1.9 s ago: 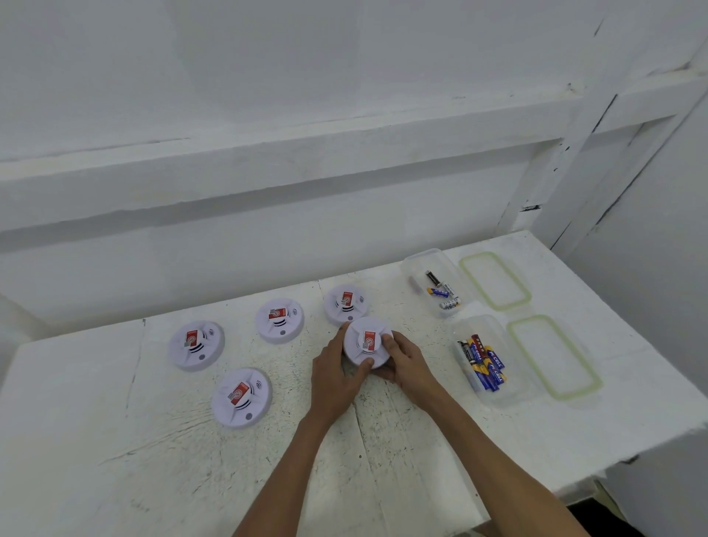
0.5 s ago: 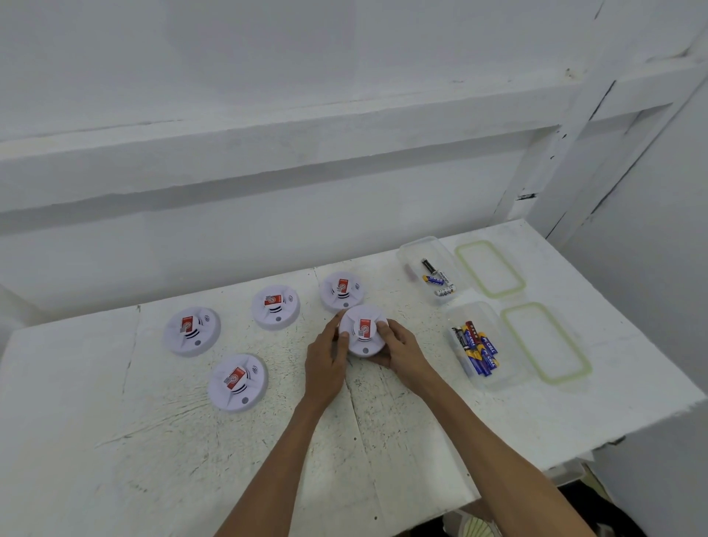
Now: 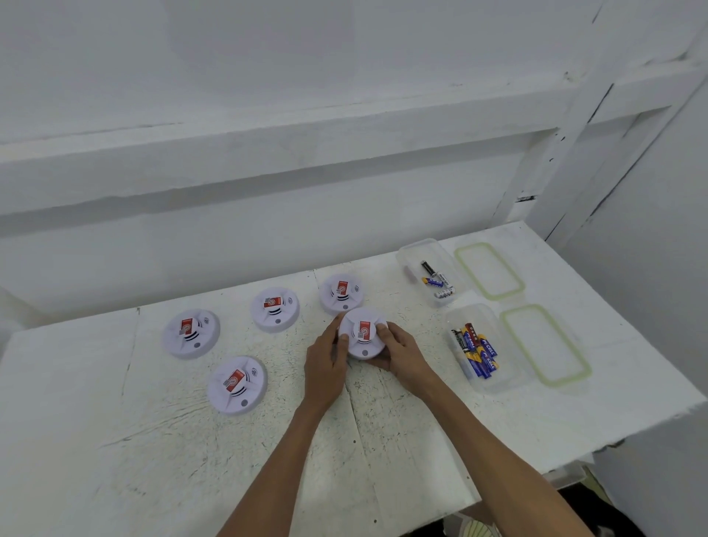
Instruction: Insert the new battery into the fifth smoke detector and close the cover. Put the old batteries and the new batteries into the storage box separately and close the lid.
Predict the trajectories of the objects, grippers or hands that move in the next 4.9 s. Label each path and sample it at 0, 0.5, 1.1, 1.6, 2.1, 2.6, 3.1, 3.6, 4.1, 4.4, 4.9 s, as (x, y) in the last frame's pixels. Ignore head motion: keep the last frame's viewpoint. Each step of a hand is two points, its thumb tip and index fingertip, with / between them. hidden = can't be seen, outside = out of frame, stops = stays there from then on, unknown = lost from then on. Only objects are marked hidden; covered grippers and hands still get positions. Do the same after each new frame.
white round smoke detector: (364, 332) (364, 332) (364, 332) (365, 333) (365, 333) (364, 332) (355, 334) (328, 346) (332, 350) (335, 351) (329, 353)
dark red AA battery: hidden hidden hidden hidden hidden hidden hidden hidden hidden (374, 332) (418, 271)
left hand: (345, 332)/(343, 314) (345, 333)/(344, 314) (345, 332)/(344, 314) (345, 332)/(344, 314) (346, 333)/(345, 313) (345, 332)/(345, 314) (366, 359)/(342, 322) (350, 369)/(308, 341) (355, 373)/(319, 345) (356, 357)/(323, 336) (431, 303)/(413, 283)
right hand: (379, 326)/(368, 324) (378, 325)/(368, 324) (379, 326)/(368, 324) (379, 326)/(369, 325) (379, 327)/(369, 325) (378, 327)/(368, 325) (370, 326)/(370, 324) (348, 341)/(347, 333) (352, 344)/(355, 337) (367, 332)/(363, 324) (438, 283)/(428, 281)

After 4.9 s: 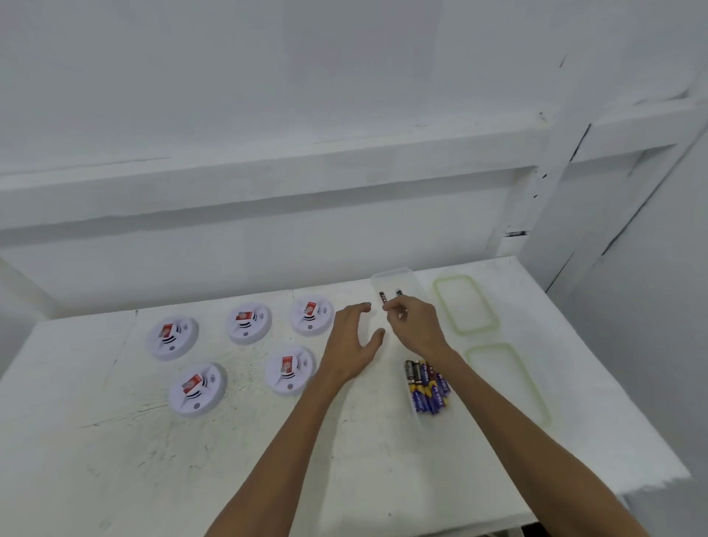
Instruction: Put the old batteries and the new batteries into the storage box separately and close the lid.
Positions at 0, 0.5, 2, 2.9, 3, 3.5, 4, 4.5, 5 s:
small green-rimmed clear lid: (466, 304) (468, 302) (405, 292) (407, 291) stops
small clear box with a few batteries: (397, 291) (410, 300) (406, 299) (408, 298) stops
left hand: (382, 329)/(370, 308) (407, 321)/(388, 298) (391, 306)/(372, 292) (387, 308)/(377, 278) (388, 308)/(380, 278) (408, 280)/(380, 262) (406, 282)/(394, 268) (404, 286)/(376, 283) (402, 338)/(404, 340)
right hand: (394, 311)/(386, 308) (465, 327)/(496, 302) (426, 297)/(436, 290) (431, 297)/(435, 296) (432, 298)/(435, 298) (427, 326)/(431, 276) (425, 321)/(430, 274) (422, 323)/(432, 279) (476, 347)/(505, 326)

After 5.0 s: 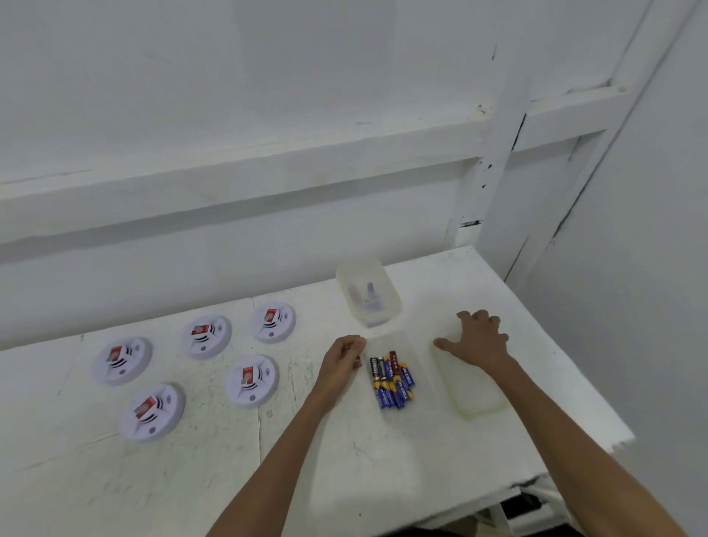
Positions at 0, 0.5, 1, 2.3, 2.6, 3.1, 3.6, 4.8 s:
large green-rimmed clear lid: (468, 374) (465, 369) (396, 372) (394, 382) (396, 382) (397, 379) (400, 380) (412, 370)
large clear box of blue and yellow batteries: (396, 378) (397, 381) (397, 385) (395, 389) (396, 389) (398, 386) (400, 386) (412, 377)
left hand: (361, 341)/(364, 342) (374, 387)/(367, 377) (355, 368)/(375, 385) (372, 378)/(366, 381) (376, 380)/(369, 384) (377, 379)/(354, 378) (379, 380)/(368, 379) (390, 376)/(392, 336)
right hand: (435, 342)/(463, 319) (461, 364)/(491, 349) (360, 380)/(386, 367) (410, 367)/(424, 360) (412, 364)/(426, 356) (414, 364)/(421, 361) (418, 365)/(425, 362) (428, 422)/(428, 345)

